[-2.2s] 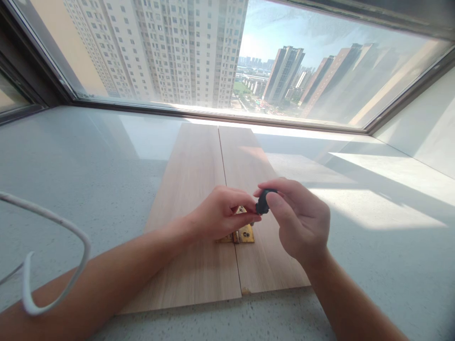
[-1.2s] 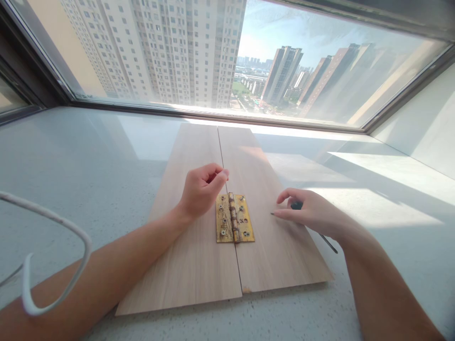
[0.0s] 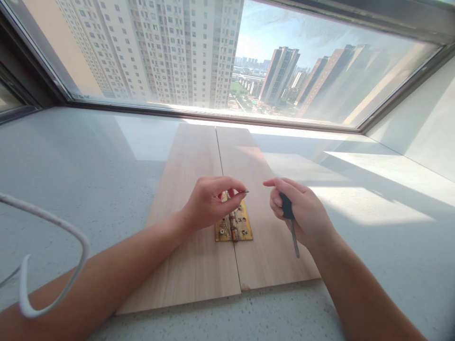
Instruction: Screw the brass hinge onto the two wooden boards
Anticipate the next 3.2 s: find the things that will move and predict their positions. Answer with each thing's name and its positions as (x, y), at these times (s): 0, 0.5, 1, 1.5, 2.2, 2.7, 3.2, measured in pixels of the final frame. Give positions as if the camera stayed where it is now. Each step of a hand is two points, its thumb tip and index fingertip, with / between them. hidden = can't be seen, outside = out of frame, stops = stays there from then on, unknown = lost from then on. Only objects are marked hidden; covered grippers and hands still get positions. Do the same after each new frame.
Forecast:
black-handled screwdriver: (289, 216) (282, 193) (282, 194) (281, 194) (280, 194) (280, 194) (273, 198)
small metal screw: (247, 192) (248, 208) (249, 215) stops
left hand: (245, 195)/(247, 196) (248, 205)/(246, 206) (250, 214)/(250, 217) (249, 217)/(248, 220) stops
right hand: (273, 179)/(267, 186) (284, 187)/(292, 179) (282, 185)/(288, 180) (280, 186)/(285, 180) (279, 186)/(284, 181) (279, 184)/(286, 177) (271, 194)/(275, 181)

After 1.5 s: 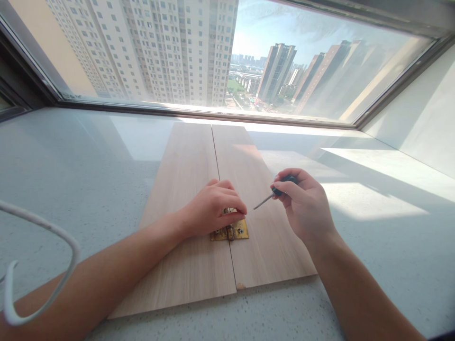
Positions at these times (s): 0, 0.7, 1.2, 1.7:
black-handled screwdriver: (277, 191) (275, 191) (275, 192) (267, 196)
right hand: (275, 183)/(280, 177) (274, 183)/(279, 178) (274, 182)/(281, 174) (266, 192)/(269, 179)

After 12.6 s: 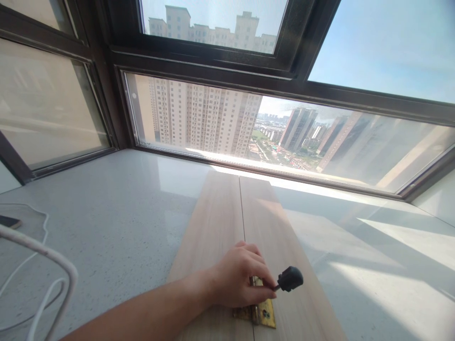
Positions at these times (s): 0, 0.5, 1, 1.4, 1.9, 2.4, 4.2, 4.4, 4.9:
black-handled screwdriver: (285, 281) (284, 281) (285, 280) (282, 274) (284, 272) (282, 271) hidden (285, 278) (285, 277)
left hand: (277, 300)/(271, 296) (278, 301)/(272, 296) (277, 298)/(273, 296) (274, 290)/(279, 292) (227, 212)/(226, 233) (223, 209)/(239, 216) (229, 257)/(234, 252) (238, 272)/(245, 256) (271, 299)/(274, 279)

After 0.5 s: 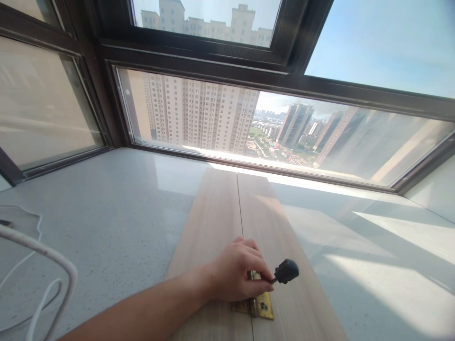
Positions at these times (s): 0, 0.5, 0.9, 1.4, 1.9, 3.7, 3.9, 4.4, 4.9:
black-handled screwdriver: (282, 274) (283, 273) (279, 267) (282, 266) (279, 264) hidden (283, 271) stops
left hand: (276, 293)/(271, 289) (275, 291)/(271, 289) (272, 283)/(277, 285) (225, 208)/(224, 229) (221, 206)/(238, 212) (228, 252)/(233, 248) (236, 267)/(244, 251) (269, 292)/(272, 272) (273, 292)/(271, 285)

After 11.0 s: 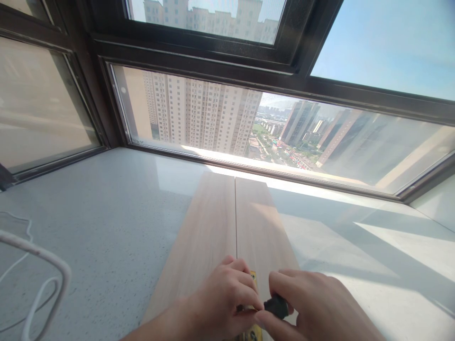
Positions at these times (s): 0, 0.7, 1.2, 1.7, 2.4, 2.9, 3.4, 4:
right hand: (267, 313)/(273, 310) (273, 313)/(272, 315) (279, 311)/(266, 305) (281, 320)/(260, 312) (269, 314)/(259, 315) (274, 308)/(267, 313) (271, 317)/(254, 314) (272, 306)/(268, 315)

